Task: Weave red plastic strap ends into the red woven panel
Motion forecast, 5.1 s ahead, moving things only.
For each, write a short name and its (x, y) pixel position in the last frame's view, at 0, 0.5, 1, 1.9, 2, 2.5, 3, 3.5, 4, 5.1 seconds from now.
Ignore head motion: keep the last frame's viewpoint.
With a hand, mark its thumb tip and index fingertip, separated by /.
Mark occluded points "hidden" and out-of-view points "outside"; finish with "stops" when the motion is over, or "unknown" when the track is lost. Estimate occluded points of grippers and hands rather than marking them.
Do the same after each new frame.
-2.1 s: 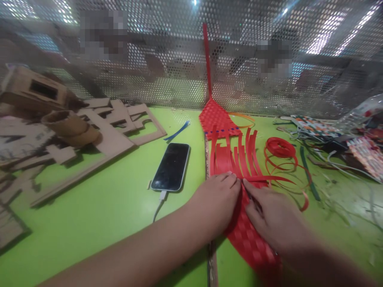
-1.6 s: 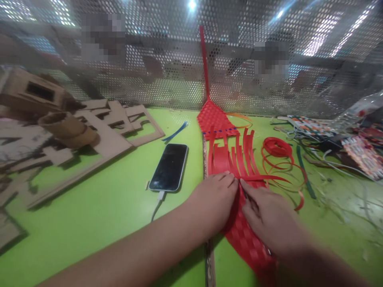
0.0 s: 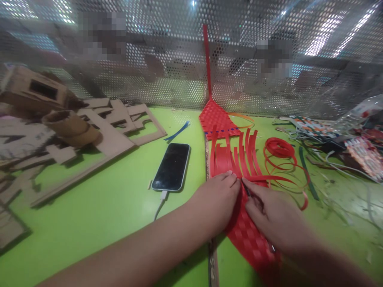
slim metal craft knife: (257, 207) (258, 206) (263, 214) (252, 158) (252, 156) (252, 155) (256, 157) (249, 157) (247, 156) hidden
long red plastic strap: (263, 177) (264, 178) (264, 178) (256, 180) (256, 181) (250, 180) stops
right hand: (251, 197)/(238, 187) (250, 197)/(244, 202) (257, 205)/(251, 208) (251, 163)/(248, 160) (244, 162)/(247, 162) (243, 153)/(246, 163) (247, 163)/(246, 168) (242, 162)/(246, 174) (241, 163)/(243, 173) unknown

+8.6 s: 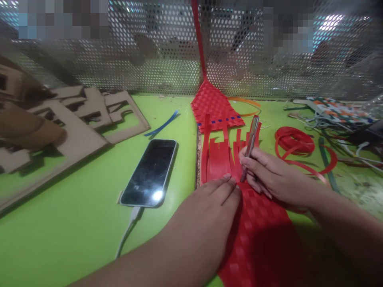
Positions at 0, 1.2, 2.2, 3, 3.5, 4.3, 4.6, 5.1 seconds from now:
slim metal craft knife: (250, 149) (250, 150) (251, 149) (248, 155) (292, 139) (250, 156) stops
long red plastic strap: (249, 187) (248, 187) (248, 187) (249, 188) (256, 185) stops
right hand: (240, 162)/(248, 175) (241, 160)/(247, 174) (242, 159)/(248, 174) (239, 168)/(245, 177) (261, 149)/(253, 152) (242, 184)/(246, 190) (245, 183)/(249, 192) (245, 186)/(245, 189)

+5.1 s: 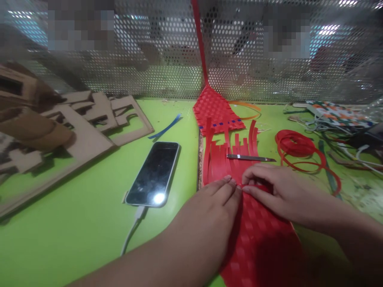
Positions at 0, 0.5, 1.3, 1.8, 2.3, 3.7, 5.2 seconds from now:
slim metal craft knife: (251, 159) (251, 159) (251, 159) (247, 161) (278, 155) (258, 157) (258, 155)
right hand: (245, 188)/(245, 190) (246, 187)/(244, 191) (246, 185)/(244, 191) (249, 163)/(242, 164) (277, 142)/(265, 141) (242, 169)/(246, 171) (242, 160)/(248, 167)

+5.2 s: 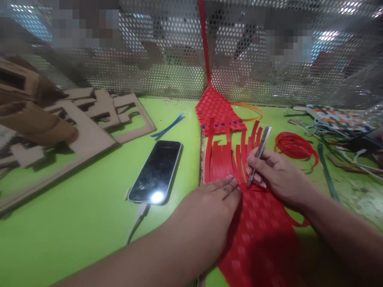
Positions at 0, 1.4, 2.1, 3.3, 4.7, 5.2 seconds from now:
slim metal craft knife: (259, 155) (260, 153) (257, 157) (258, 156) (279, 147) (265, 149)
right hand: (244, 161)/(249, 167) (244, 158)/(248, 165) (242, 164)/(248, 169) (242, 161)/(247, 167) (261, 146)/(260, 151) (248, 189)/(251, 187)

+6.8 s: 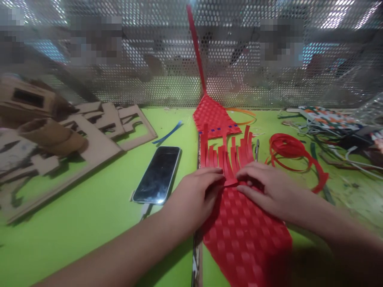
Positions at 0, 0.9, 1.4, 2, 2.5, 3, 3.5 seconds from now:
long red plastic strap: (239, 181) (233, 151) (226, 176) (216, 174) (214, 173) (214, 169) (221, 170)
left hand: (220, 185)/(228, 180) (216, 179)/(223, 170) (221, 183)/(230, 176) (213, 176)/(210, 178) (210, 175)/(204, 178) (208, 175)/(204, 178) (216, 176)/(219, 177)
right hand: (240, 185)/(235, 181) (235, 178)/(237, 174) (228, 180)/(222, 178) (217, 171)/(219, 168) (218, 174)/(215, 172) (216, 177)/(216, 166) (221, 185)/(219, 185)

